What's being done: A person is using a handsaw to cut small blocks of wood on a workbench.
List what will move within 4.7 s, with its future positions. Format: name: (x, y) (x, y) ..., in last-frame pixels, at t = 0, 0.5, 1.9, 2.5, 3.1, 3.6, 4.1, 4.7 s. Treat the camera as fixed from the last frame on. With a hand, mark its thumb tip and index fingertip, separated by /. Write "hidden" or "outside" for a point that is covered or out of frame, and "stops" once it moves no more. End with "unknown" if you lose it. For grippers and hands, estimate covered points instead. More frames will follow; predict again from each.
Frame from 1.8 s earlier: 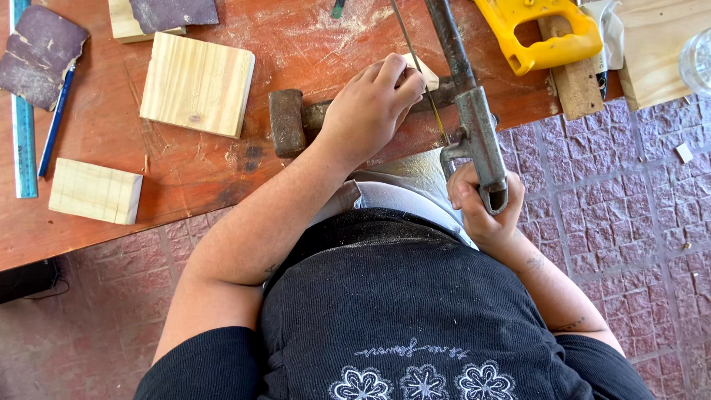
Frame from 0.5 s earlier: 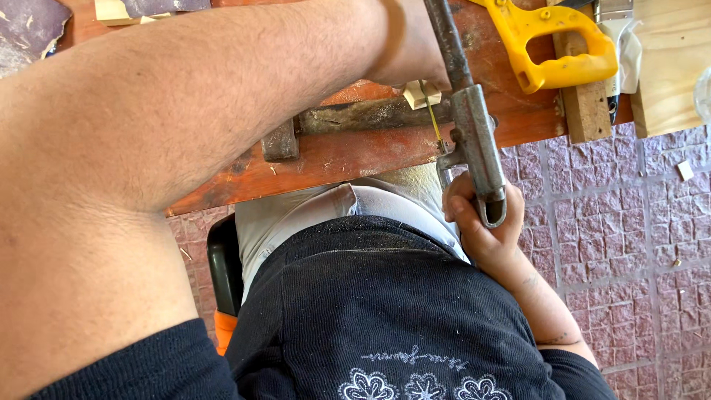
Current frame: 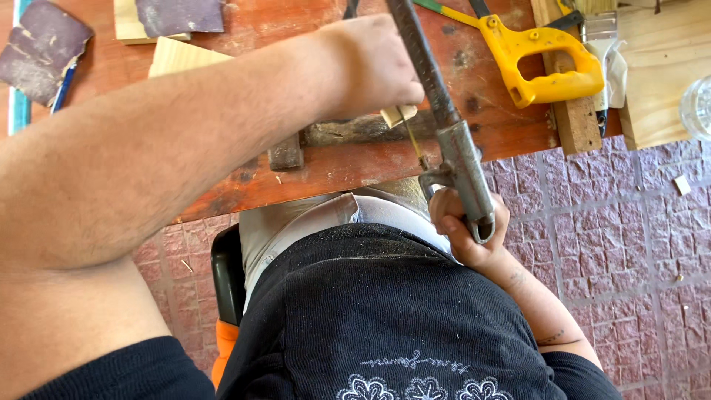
gray metal hacksaw: (442, 109) (388, 110) (351, 131) (338, 136) (341, 126) (455, 89) (439, 73) (369, 98)
small wood block: (397, 109) (349, 104) (294, 101) (294, 108) (303, 104) (297, 19) (292, 58) (286, 102)
wooden-handled sledge hammer: (347, 132) (347, 132) (358, 144) (364, 147) (368, 149) (358, 60) (377, 15) (377, 15)
square pine board: (189, 61) (189, 61) (189, 61) (189, 61) (189, 61) (189, 61) (189, 61) (280, 90)
left hand: (380, 90)/(389, 99) (309, 154)/(281, 115) (308, 127)/(282, 104) (313, 131)/(287, 109) (321, 129)/(297, 108) (318, 44)/(287, 28) unknown
right hand: (447, 214)/(453, 222) (405, 214)/(412, 224) (387, 235)/(393, 243) (379, 230)/(388, 240) (383, 222)/(391, 231) (448, 205)/(456, 214) (437, 185)/(441, 193) (409, 216)/(418, 227)

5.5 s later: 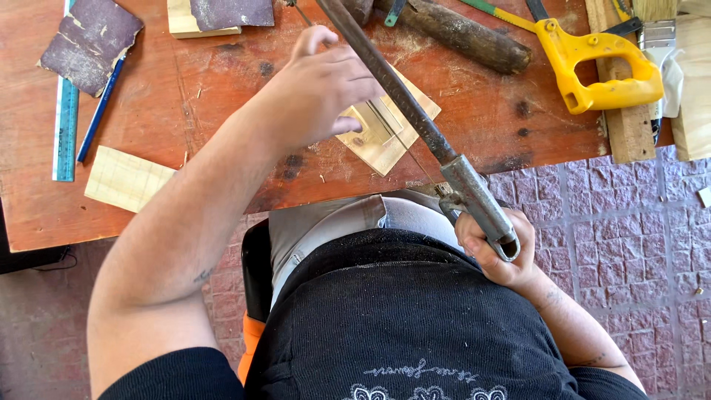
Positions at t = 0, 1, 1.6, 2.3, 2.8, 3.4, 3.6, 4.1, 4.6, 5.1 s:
gray metal hacksaw: (413, 117) (394, 112) (436, 111) (432, 127) (436, 148) (438, 151) (432, 129) (407, 136) (406, 127) (413, 134)
small wood block: (375, 118) (381, 119) (425, 142) (426, 153) (429, 160) (424, 162) (425, 162) (440, 162) stops
square pine board: (380, 117) (380, 117) (380, 117) (418, 127) stops
left hand: (358, 126)/(377, 85) (368, 127)/(377, 102) (407, 154)/(421, 132) (411, 154)/(419, 135) (418, 165)/(432, 137) (408, 163)/(415, 138) (416, 160)/(415, 150) (428, 132)/(423, 152) stops
right hand: (470, 238)/(481, 247) (442, 215)/(450, 234) (478, 241)/(481, 256) (501, 259)/(506, 266) (520, 285)/(517, 283) (517, 276)/(506, 268) (508, 256)/(496, 256) (505, 264)/(488, 252) (500, 257)/(484, 246) (501, 253)/(483, 242)

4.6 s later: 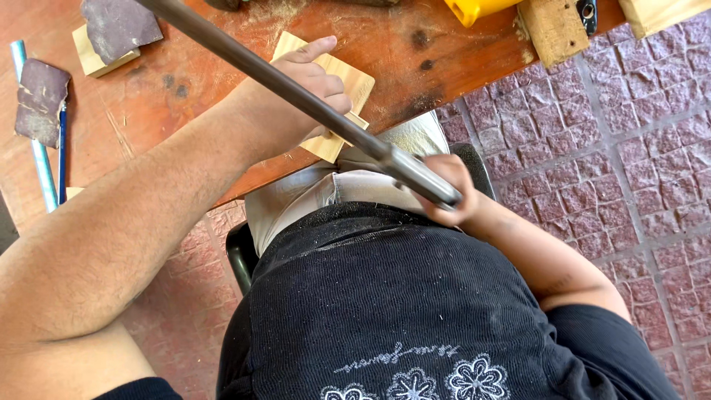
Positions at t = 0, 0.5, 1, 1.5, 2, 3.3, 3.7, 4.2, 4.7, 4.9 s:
gray metal hacksaw: (298, 98) (307, 102) (307, 98) (302, 93) (304, 95) (370, 106) (318, 85) (329, 96) (327, 86) (329, 93)
left hand: (326, 101)/(323, 119) (327, 100)/(323, 116) (317, 88)/(321, 115) (318, 89)/(321, 115) (318, 93)/(327, 115) (355, 146)/(341, 121) (357, 140)/(341, 122) (356, 135)/(340, 125) (351, 132)/(337, 122) (352, 130)/(338, 121)
right hand: (435, 207)/(423, 199) (433, 203)/(420, 194) (434, 204)/(415, 194) (428, 203)/(419, 196) (430, 198)/(421, 192) (490, 231)/(489, 227) (417, 195)/(423, 200) (421, 200)/(429, 199) (426, 204)/(429, 201) (425, 200)/(433, 206)

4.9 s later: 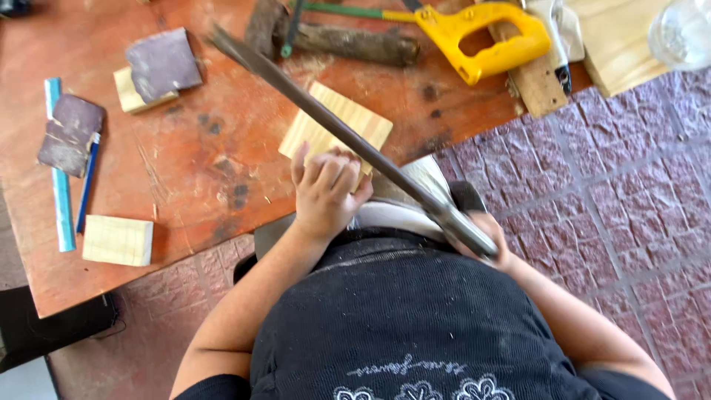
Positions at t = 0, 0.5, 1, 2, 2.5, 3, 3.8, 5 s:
gray metal hacksaw: (350, 139) (360, 150) (361, 152) (367, 151) (367, 151) (351, 140) (342, 132) (417, 135)
small wood block: (355, 164) (354, 172) (356, 167) (357, 170) (358, 170) (371, 174) (335, 153) (398, 156)
square pine board: (336, 131) (336, 131) (336, 131) (336, 131) (336, 131) (336, 131) (312, 120) (378, 128)
left hand: (368, 171)/(357, 163) (364, 173)/(356, 163) (367, 176)/(357, 166) (367, 173)/(357, 163) (366, 171)/(357, 160) (383, 182)/(377, 177) (344, 159)/(334, 149) (397, 179)/(396, 158)
right hand: (435, 234)/(441, 239) (450, 246)/(455, 246) (450, 245)/(455, 247) (458, 249)/(462, 232) (455, 248)/(459, 240) (453, 249)/(453, 240) (407, 227)/(414, 233) (466, 261)/(473, 265)

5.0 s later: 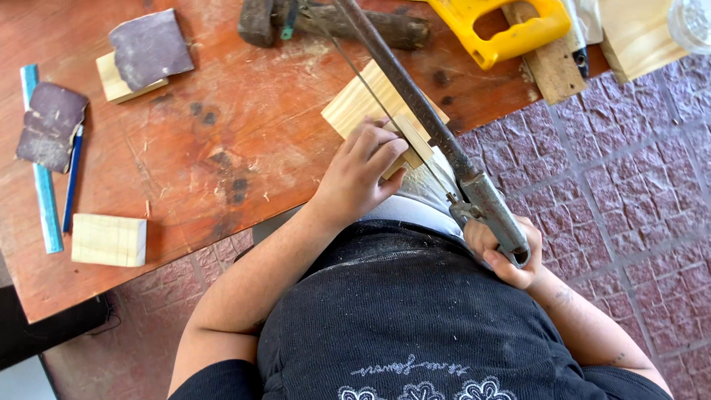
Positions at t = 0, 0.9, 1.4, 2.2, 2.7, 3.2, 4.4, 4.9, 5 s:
gray metal hacksaw: (428, 122) (393, 112) (397, 121) (412, 133) (386, 125) (380, 126) (400, 121) (387, 101) (384, 95)
small wood block: (405, 144) (397, 152) (396, 155) (397, 153) (394, 155) (399, 139) (380, 135) (374, 138) (371, 136)
left hand: (404, 168)/(405, 147) (410, 163)/(396, 140) (412, 161)/(395, 144) (413, 160)/(396, 148) (413, 159)/(392, 148) (404, 156)/(388, 148) (387, 144)/(373, 134) (369, 138)/(349, 125) (370, 144)/(346, 123)
right hand: (480, 253)/(486, 257) (471, 237)/(472, 240) (456, 226)/(464, 227) (455, 217)/(464, 225) (458, 232)/(460, 231) (457, 231)/(461, 224) (457, 233)/(468, 236) (420, 203)/(432, 214) (415, 198)/(427, 210)

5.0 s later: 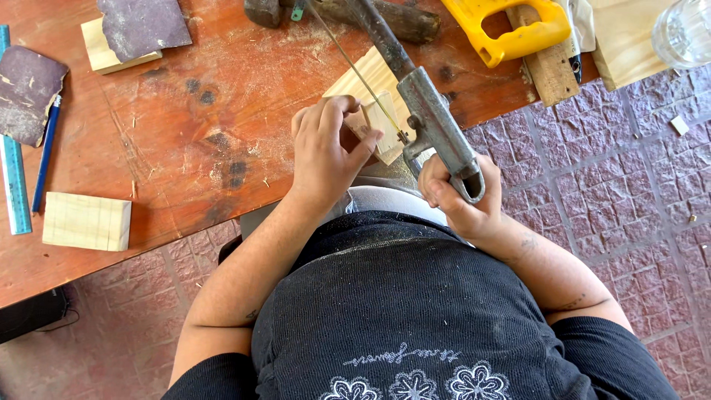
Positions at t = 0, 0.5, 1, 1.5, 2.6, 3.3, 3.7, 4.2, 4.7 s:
gray metal hacksaw: (403, 80) (445, 89) (469, 110) (443, 118) (413, 120) (400, 117) (388, 128) (384, 122) (403, 112)
small wood block: (381, 123) (383, 126) (388, 126) (401, 143) (400, 136) (404, 137) (398, 139) (400, 141) (399, 132)
left hand: (380, 131)/(356, 109) (389, 152)/(369, 102) (395, 123)/(395, 111) (414, 157)/(403, 129) (418, 153)/(399, 135) (421, 148)/(398, 138) (418, 148)/(398, 138) (415, 148)/(396, 139) (413, 147)/(393, 141)
right hand: (428, 184)/(438, 197) (445, 192)/(450, 205) (469, 220)/(473, 224) (484, 230)/(476, 225) (463, 206)/(464, 211) (455, 215)/(456, 214) (460, 222)/(460, 218) (453, 211)/(449, 203) (456, 214)/(452, 209)

